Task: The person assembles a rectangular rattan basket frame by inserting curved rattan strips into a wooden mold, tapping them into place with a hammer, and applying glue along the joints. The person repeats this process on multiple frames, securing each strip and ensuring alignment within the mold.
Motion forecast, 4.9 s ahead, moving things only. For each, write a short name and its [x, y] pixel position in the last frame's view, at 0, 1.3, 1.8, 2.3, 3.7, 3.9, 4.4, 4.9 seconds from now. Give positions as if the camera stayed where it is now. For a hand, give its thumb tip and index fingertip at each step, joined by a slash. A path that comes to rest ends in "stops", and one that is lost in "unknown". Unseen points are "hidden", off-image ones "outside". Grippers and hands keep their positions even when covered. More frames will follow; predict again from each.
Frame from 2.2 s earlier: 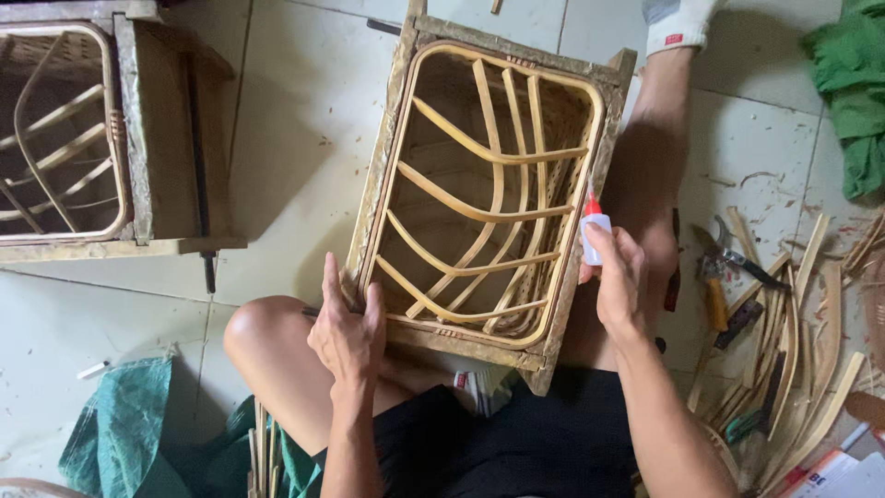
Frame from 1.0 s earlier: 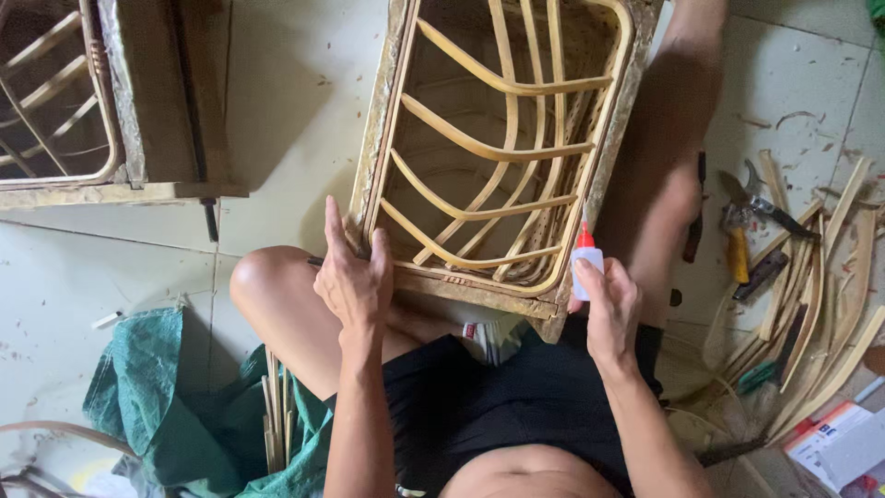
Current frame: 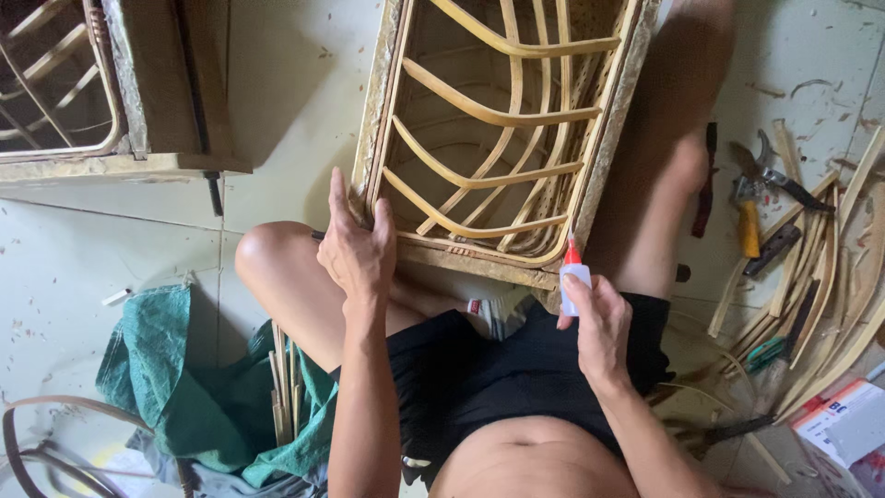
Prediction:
small white glue bottle with red nozzle: [574, 281] [590, 282] [566, 276] [537, 267] [465, 242] [473, 240] [412, 133] [389, 134]
wooden mold with rattan basket frame: [503, 108] [504, 111] [506, 112] [512, 98] [516, 95] [515, 91] [506, 79] [509, 79]
left hand: [383, 202]/[330, 168] [492, 263]/[490, 273] [488, 264]/[490, 274] [466, 256]/[474, 268] [427, 249]/[439, 259] [422, 248]/[434, 257] [405, 226]/[414, 250] [409, 227]/[417, 249]
right hand: [573, 280]/[564, 292] [582, 297]/[593, 265] [564, 288]/[569, 260] [537, 282]/[540, 251] [467, 254]/[464, 225] [479, 256]/[476, 222] [430, 117]/[403, 98] [400, 111]/[380, 103]

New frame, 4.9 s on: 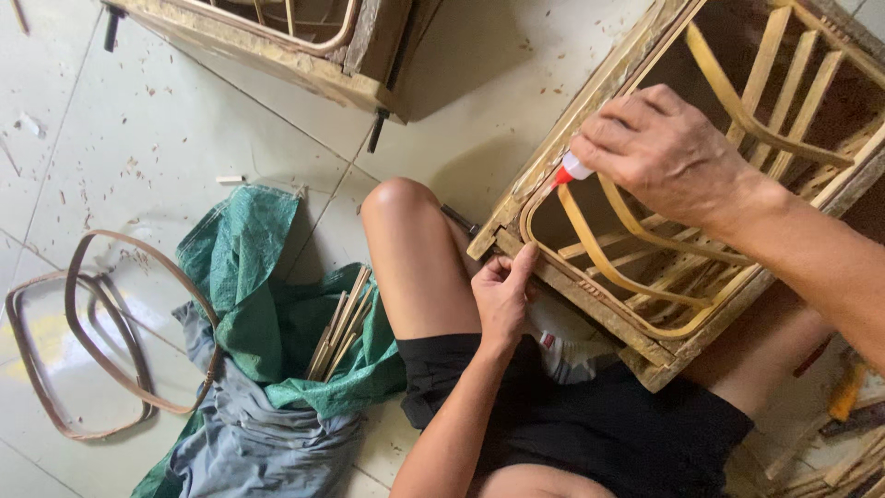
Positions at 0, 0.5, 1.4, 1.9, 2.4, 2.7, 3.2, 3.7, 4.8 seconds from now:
small white glue bottle with red nozzle: [575, 166] [628, 122] [665, 76] [717, 22] outside outside outside [830, 19] outside
wooden mold with rattan basket frame: [705, 163] [709, 160] [704, 169] [698, 177] [686, 185] [681, 185] [674, 189] [666, 189] [657, 187]
left hand: [527, 251]/[523, 274] [524, 253]/[521, 273] [518, 261]/[515, 279] [514, 262]/[512, 280] [507, 268]/[507, 286] [503, 271]/[506, 287] [500, 271]/[502, 288] stops
right hand: [599, 151]/[583, 135] [651, 104]/[634, 86] [691, 46]/[682, 39] outside outside outside [834, 27]/outside [825, 38]/[858, 11] [879, 86]/outside

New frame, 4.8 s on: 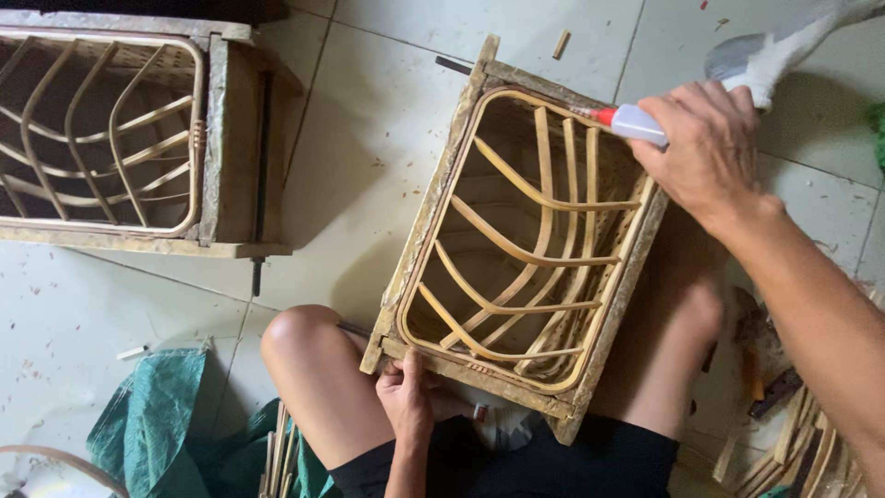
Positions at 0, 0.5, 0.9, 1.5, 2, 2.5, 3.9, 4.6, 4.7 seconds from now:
small white glue bottle with red nozzle: [633, 123] [659, 133] [660, 141] [679, 230] [659, 209] [665, 195] [639, 254] [620, 324] [617, 329]
wooden mold with rattan basket frame: [526, 241] [522, 242] [520, 241] [517, 243] [527, 204] [526, 204] [527, 201] stops
left hand: [410, 354]/[420, 369] [442, 369]/[453, 386] [465, 373]/[471, 385] [486, 382]/[482, 379] [503, 352]/[501, 352] [503, 352]/[498, 357] [502, 349]/[497, 353] [505, 347]/[502, 347] [504, 347]/[502, 347]
right hand: [629, 137]/[646, 119] [653, 145]/[672, 127] [664, 155]/[676, 139] [683, 233]/[667, 231] [663, 208]/[653, 219] [666, 191]/[661, 197] [643, 256]/[633, 270] [624, 324]/[617, 332] [620, 329]/[615, 339]

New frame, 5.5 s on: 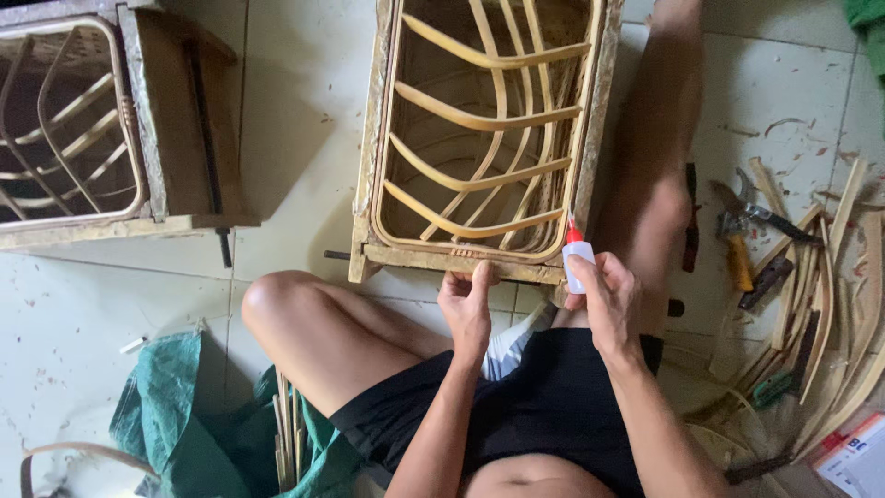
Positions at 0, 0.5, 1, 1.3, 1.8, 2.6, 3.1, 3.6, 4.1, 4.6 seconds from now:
small white glue bottle with red nozzle: [578, 260] [597, 281] [582, 270] [574, 267] [544, 256] [507, 245] [479, 238] [440, 146] [394, 139] [400, 93]
wooden mold with rattan basket frame: [487, 108] [486, 120] [490, 117] [498, 119] [500, 111] [499, 100] [496, 95] [479, 93] [490, 85] [492, 89]
left hand: [483, 265]/[482, 272] [487, 269]/[488, 277] [492, 264]/[491, 274] [480, 266]/[483, 274] [460, 262]/[465, 268] [439, 252]/[442, 260] [428, 248]/[435, 255] [373, 230]/[357, 220] [388, 219]/[372, 202] [380, 219]/[370, 205]
right hand: [576, 260]/[577, 276] [590, 299]/[606, 263] [584, 285]/[587, 250] [575, 283]/[578, 248] [549, 273]/[548, 242] [516, 261]/[511, 228] [489, 252]/[482, 220] [458, 146]/[437, 122] [405, 119]/[386, 109] [417, 69]/[393, 63]

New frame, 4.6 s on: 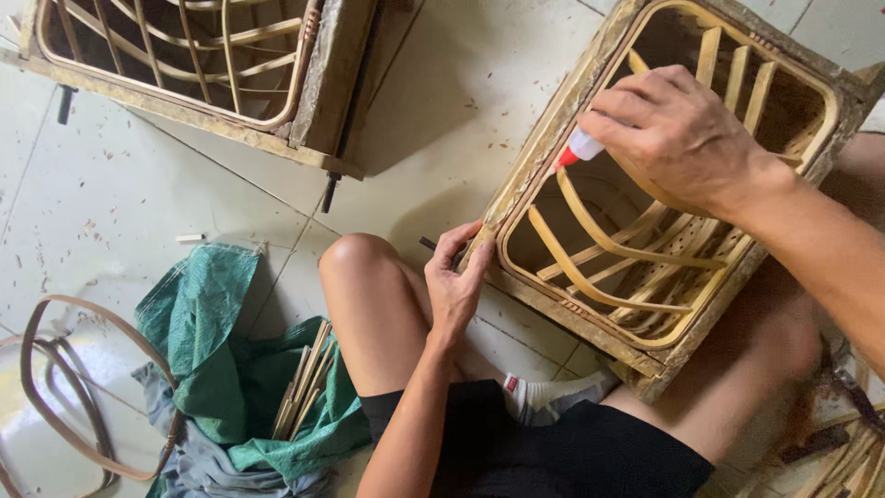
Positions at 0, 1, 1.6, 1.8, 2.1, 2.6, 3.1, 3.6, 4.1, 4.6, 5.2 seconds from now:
small white glue bottle with red nozzle: [582, 145] [641, 53] outside outside [776, 29] [738, 23] [773, 66] [811, 103] [836, 104] [794, 252] [754, 246]
wooden mold with rattan basket frame: [666, 177] [669, 178] [671, 177] [669, 181] [667, 182] [669, 183] [666, 192] [664, 194] [663, 200] [668, 209] [663, 209]
left hand: [487, 245]/[480, 225] [468, 242]/[472, 233] [458, 246]/[466, 237] [456, 248]/[463, 239] [452, 249]/[460, 241] [450, 247]/[460, 242] [447, 246]/[457, 241] [442, 245]/[453, 242] [437, 242]/[447, 242] [436, 240]/[449, 248] [447, 254]/[459, 250]
right hand: [613, 132]/[593, 116] [663, 18]/[655, 9] outside outside [761, 53]/[791, 16] [745, 40]/[764, 9] [776, 81]/[799, 56] [811, 118]/[839, 98] [840, 119]/[865, 101] [803, 257]/[772, 249] [760, 249]/[738, 250]

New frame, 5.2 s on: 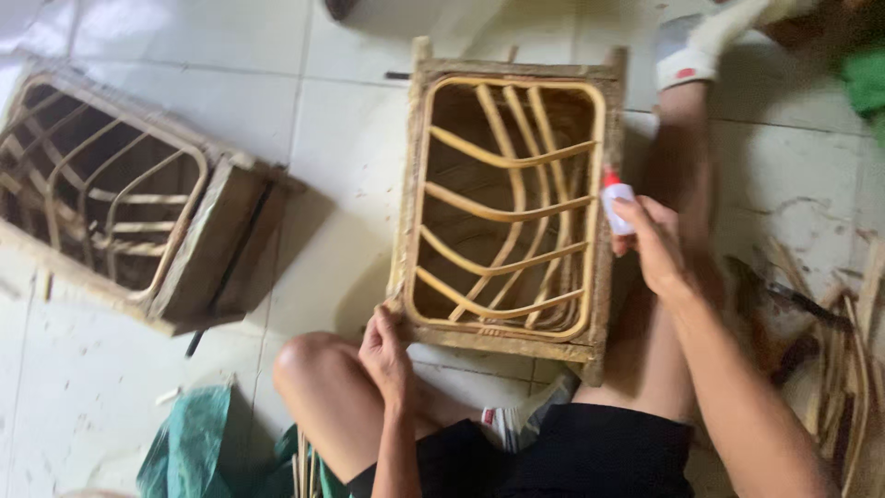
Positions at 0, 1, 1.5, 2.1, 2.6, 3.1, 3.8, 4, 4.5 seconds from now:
small white glue bottle with red nozzle: [618, 205] [587, 72] [465, 95] [620, 366] [599, 331] [603, 317] [599, 255] [637, 279] hidden
left hand: [380, 314]/[394, 306] [398, 313]/[398, 301] [399, 309]/[399, 298] [391, 313]/[392, 304] [372, 346]/[376, 333] [373, 353]/[379, 343] [365, 358]/[374, 347] [344, 364]/[349, 356] [302, 358]/[306, 347]
right hand: [619, 206]/[613, 213] [593, 87]/[597, 61] [470, 84]/[463, 73] [616, 385]/[614, 364] [603, 334]/[596, 336] [606, 319]/[602, 324] [597, 253]/[593, 266] [638, 286]/[643, 277] unknown

